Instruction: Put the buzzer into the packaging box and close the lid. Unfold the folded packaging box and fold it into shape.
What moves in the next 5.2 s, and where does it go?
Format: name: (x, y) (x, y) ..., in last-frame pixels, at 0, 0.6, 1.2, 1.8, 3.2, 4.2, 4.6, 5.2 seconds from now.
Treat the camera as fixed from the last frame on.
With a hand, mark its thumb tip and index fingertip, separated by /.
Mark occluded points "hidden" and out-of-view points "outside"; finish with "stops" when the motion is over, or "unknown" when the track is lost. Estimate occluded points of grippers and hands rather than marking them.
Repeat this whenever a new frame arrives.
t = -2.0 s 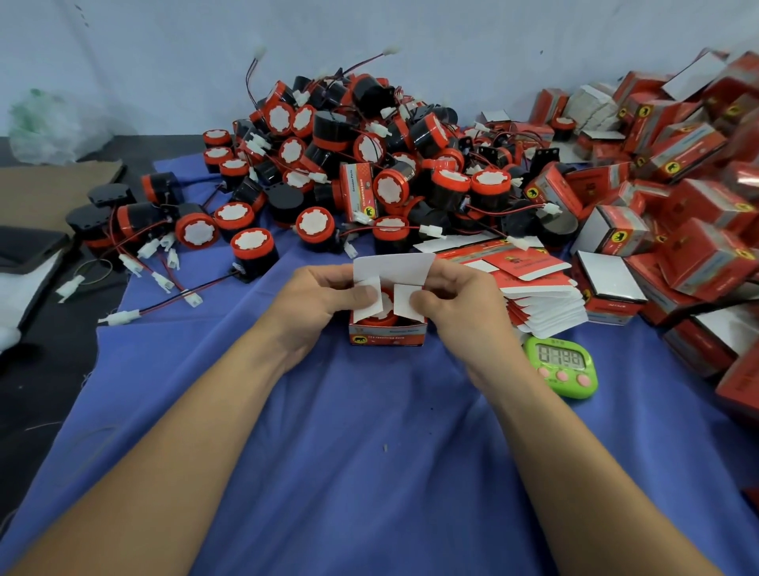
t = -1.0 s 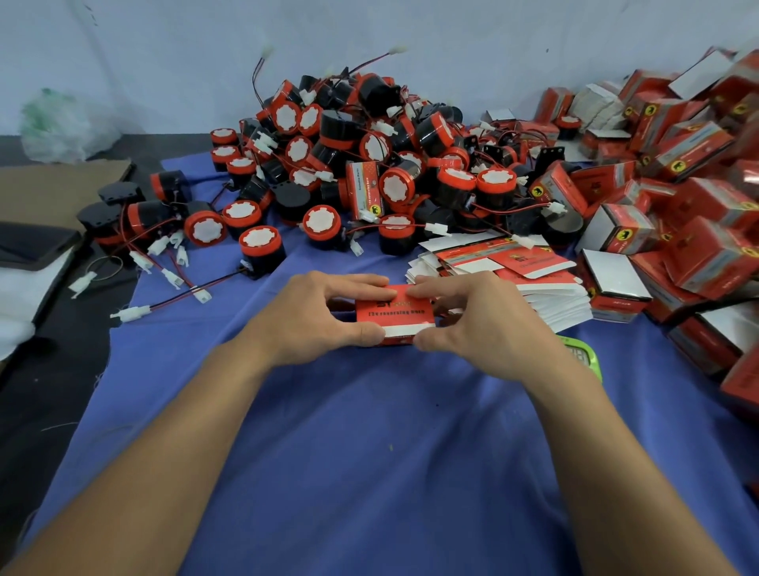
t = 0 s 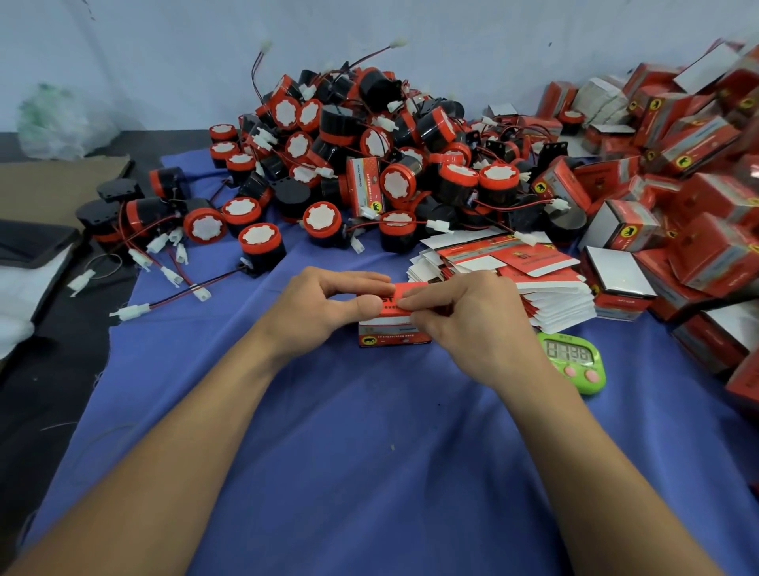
red packaging box: (395, 316) (399, 318) (402, 317) (574, 205) (702, 139) stops
red packaging box: (511, 255) (511, 255) (511, 255) (511, 255) (414, 287) (422, 253) (429, 268) (420, 289)
left hand: (378, 299)/(393, 286) (388, 300)/(402, 286) (405, 307)/(403, 272) (436, 244)/(451, 236) (370, 253)/(390, 251) (376, 239)/(394, 238) (426, 240)/(392, 243) (415, 269)/(423, 250)
right hand: (415, 310)/(400, 301) (413, 301)/(400, 296) (410, 315)/(417, 271) (633, 206)/(592, 190) (462, 240)/(458, 221) (412, 244)/(427, 238) (466, 214)/(461, 224) (452, 232)/(456, 240)

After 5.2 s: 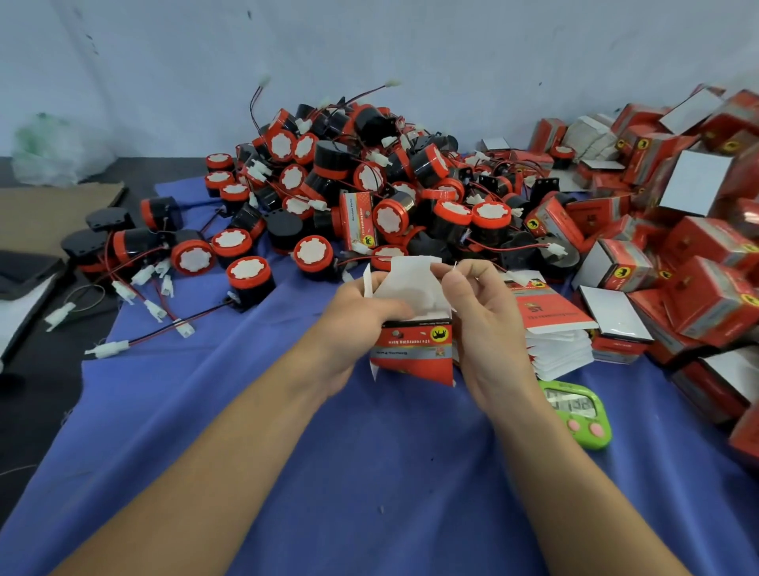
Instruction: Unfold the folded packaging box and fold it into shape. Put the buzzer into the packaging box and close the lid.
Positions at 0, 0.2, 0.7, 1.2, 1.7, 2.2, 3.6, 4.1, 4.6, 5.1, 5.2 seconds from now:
red packaging box: (412, 328) (409, 326) (411, 317) (410, 328) (422, 331) (419, 340) (393, 342) (402, 295) (398, 310) stops
red and black buzzer: (451, 221) (451, 221) (451, 221) (451, 221) (451, 221) (451, 221) (451, 221) (451, 221) (449, 215) (456, 165) (403, 248)
left hand: (406, 308)/(414, 288) (392, 315)/(409, 279) (386, 301)/(406, 254) (391, 313)/(408, 273) (406, 282)/(430, 268) (401, 313)/(422, 295) (359, 279)/(377, 263) (409, 335)/(388, 266) (394, 355)/(397, 292) (396, 353)/(398, 296) (395, 351)/(397, 302)
right hand: (443, 273)/(448, 281) (438, 279)/(433, 291) (435, 274)/(406, 273) (417, 324)/(401, 289) (432, 302)/(424, 277) (432, 309)/(418, 288) (404, 314)/(395, 332) (410, 343)/(384, 293) (438, 230)/(462, 191) (421, 200)/(463, 132) (384, 283)/(384, 206)

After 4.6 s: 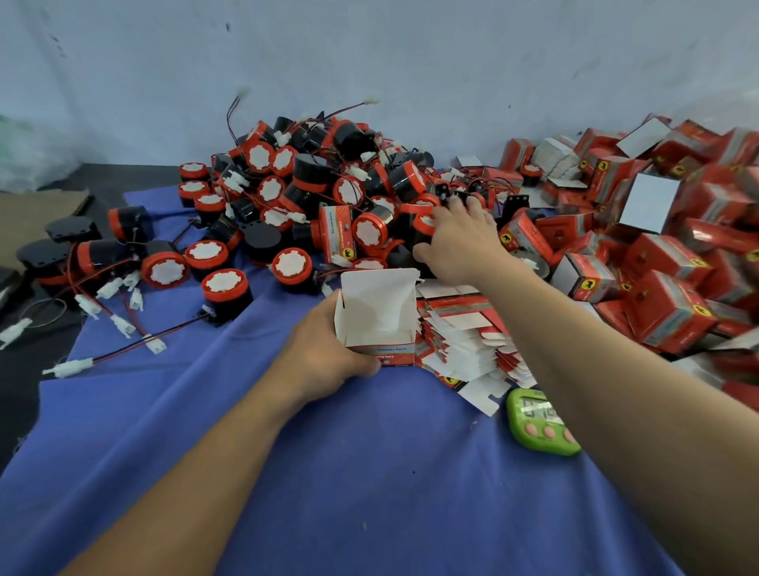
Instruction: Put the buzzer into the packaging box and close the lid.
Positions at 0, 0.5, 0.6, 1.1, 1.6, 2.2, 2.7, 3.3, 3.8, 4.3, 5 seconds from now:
red packaging box: (378, 323) (380, 323) (375, 326) (374, 313) (365, 324) (369, 325) (364, 326) (360, 325) (363, 331) stops
red and black buzzer: (427, 229) (437, 185) (385, 263) (354, 312) (348, 328) (353, 322) (353, 326) (350, 328) (352, 329) stops
left hand: (375, 368)/(377, 305) (376, 366)/(378, 309) (376, 364)/(377, 315) (367, 340)/(373, 298) (350, 348)/(371, 308) (376, 333)/(365, 291) (385, 326)/(363, 291) (369, 329)/(361, 290) (378, 319)/(357, 296) (374, 327)/(365, 292) (390, 323)/(348, 284)
right hand: (417, 244)/(439, 206) (403, 218)/(443, 154) (366, 297)/(367, 222) (374, 343)/(358, 285) (385, 329)/(394, 306) (382, 328)/(416, 349) (391, 309)/(382, 313) (386, 340)/(387, 350) (380, 342)/(385, 375) (388, 322)/(386, 331) (405, 326)/(386, 284)

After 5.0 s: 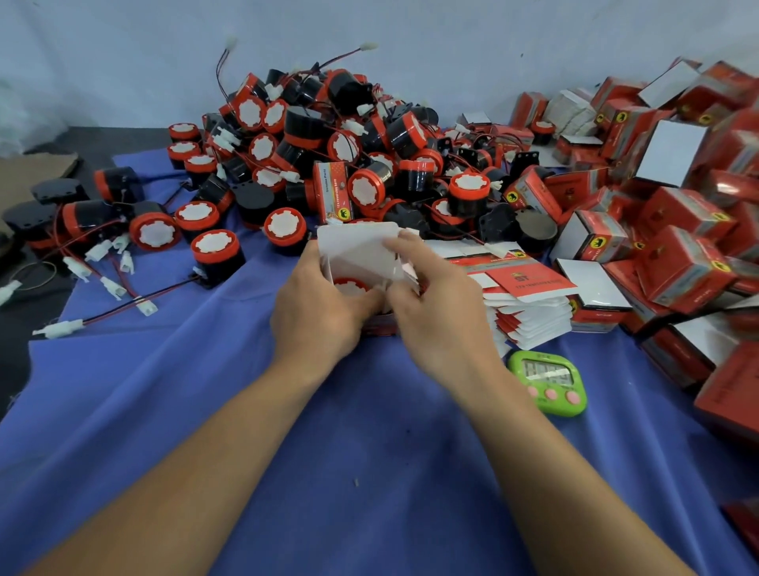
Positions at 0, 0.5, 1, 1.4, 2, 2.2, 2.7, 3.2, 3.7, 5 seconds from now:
red packaging box: (362, 287) (361, 296) (361, 301) (363, 305) (367, 316) (366, 315) (368, 315) (367, 318) stops
red and black buzzer: (350, 287) (346, 289) (348, 298) (353, 306) hidden hidden hidden hidden hidden hidden
left hand: (386, 283)/(342, 243) (379, 284)/(359, 245) (327, 275)/(374, 255) (360, 304)/(373, 269) (360, 327)/(376, 297) (358, 343)/(374, 299) (360, 343)/(378, 283) (365, 314)/(379, 278) (359, 305)/(381, 286) (372, 304)/(382, 277)
right hand: (401, 284)/(380, 241) (386, 289)/(375, 273) (394, 295)/(377, 268) (394, 296)/(377, 275) (402, 318)/(367, 308) (374, 336)/(391, 315) (377, 331)/(385, 306) (379, 307)/(384, 293) (381, 314)/(386, 321) (375, 346)/(391, 311)

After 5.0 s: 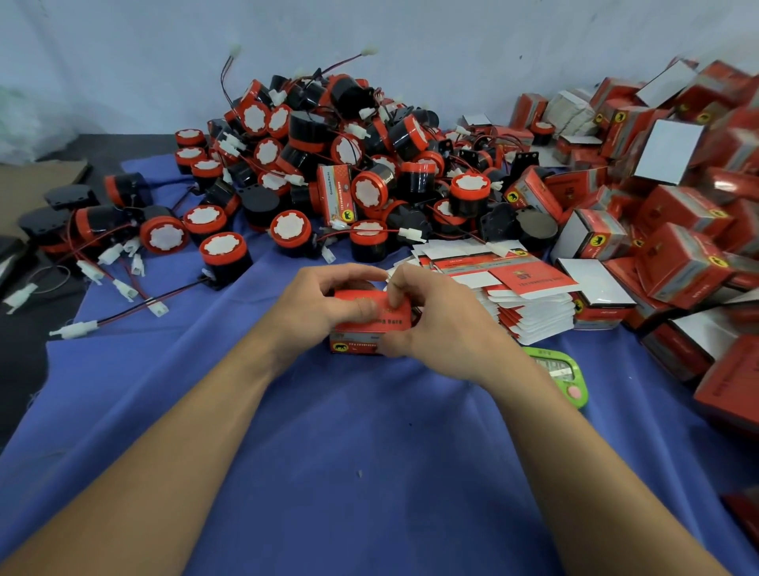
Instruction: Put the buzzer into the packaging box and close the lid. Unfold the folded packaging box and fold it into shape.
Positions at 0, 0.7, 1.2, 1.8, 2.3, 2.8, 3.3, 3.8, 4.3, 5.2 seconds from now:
red packaging box: (508, 274) (508, 274) (501, 272) (443, 255) (390, 323) (386, 260) (382, 257) (385, 294) (395, 303) (411, 296)
left hand: (377, 303)/(386, 277) (361, 268)/(377, 261) (370, 278)/(382, 266) (380, 257)/(396, 253) (354, 275)/(387, 281) (345, 254)/(370, 242) (344, 269)/(351, 222) (376, 266)/(374, 249) (380, 291)/(399, 255) (383, 274)/(407, 252)
right hand: (380, 344)/(395, 309) (428, 289)/(460, 272) (467, 252)/(454, 255) (501, 207)/(491, 196) (431, 268)/(408, 245) (358, 302)/(358, 244) (379, 282)/(402, 264) (415, 258)/(431, 256) (422, 258)/(412, 262) (425, 260)/(405, 252)

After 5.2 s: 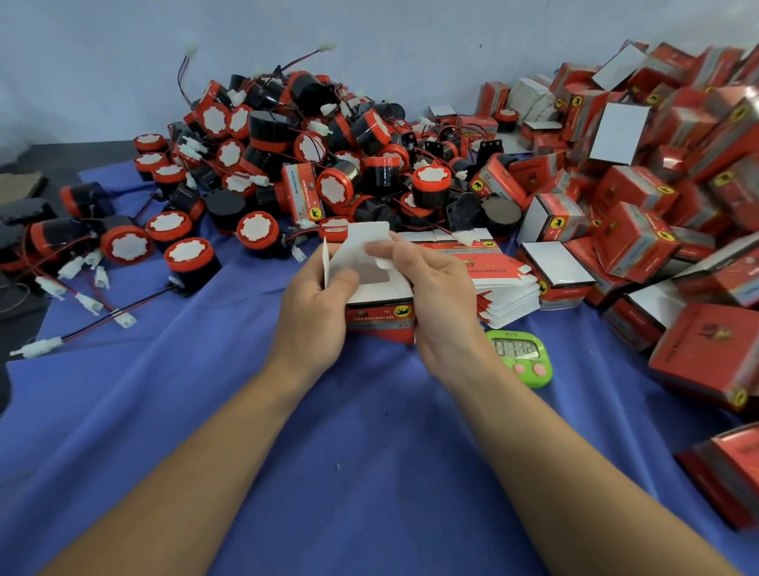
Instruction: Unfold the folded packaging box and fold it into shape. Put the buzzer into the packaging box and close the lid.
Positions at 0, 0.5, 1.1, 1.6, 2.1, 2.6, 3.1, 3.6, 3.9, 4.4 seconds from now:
red packaging box: (374, 290) (374, 293) (378, 301) (361, 312) (379, 309) (368, 306) (363, 284) (356, 272) (347, 280) (349, 282)
red and black buzzer: (431, 186) (431, 186) (431, 186) (431, 186) (431, 186) (431, 186) (431, 186) (431, 186) (431, 186) (431, 160)
left hand: (349, 270)/(370, 246) (359, 269)/(377, 242) (362, 267)/(376, 235) (345, 282)/(360, 268) (359, 292)/(379, 254) (356, 280)/(362, 261) (306, 242)/(337, 233) (356, 320)/(354, 262) (326, 332)/(343, 283) (330, 333)/(344, 284)
right hand: (389, 253)/(367, 247) (402, 273)/(410, 252) (395, 266)/(388, 248) (374, 267)/(356, 269) (383, 277)/(369, 263) (387, 247)/(368, 286) (381, 245)/(347, 248) (388, 282)/(355, 265) (443, 203)/(445, 148) (403, 177)/(443, 141)

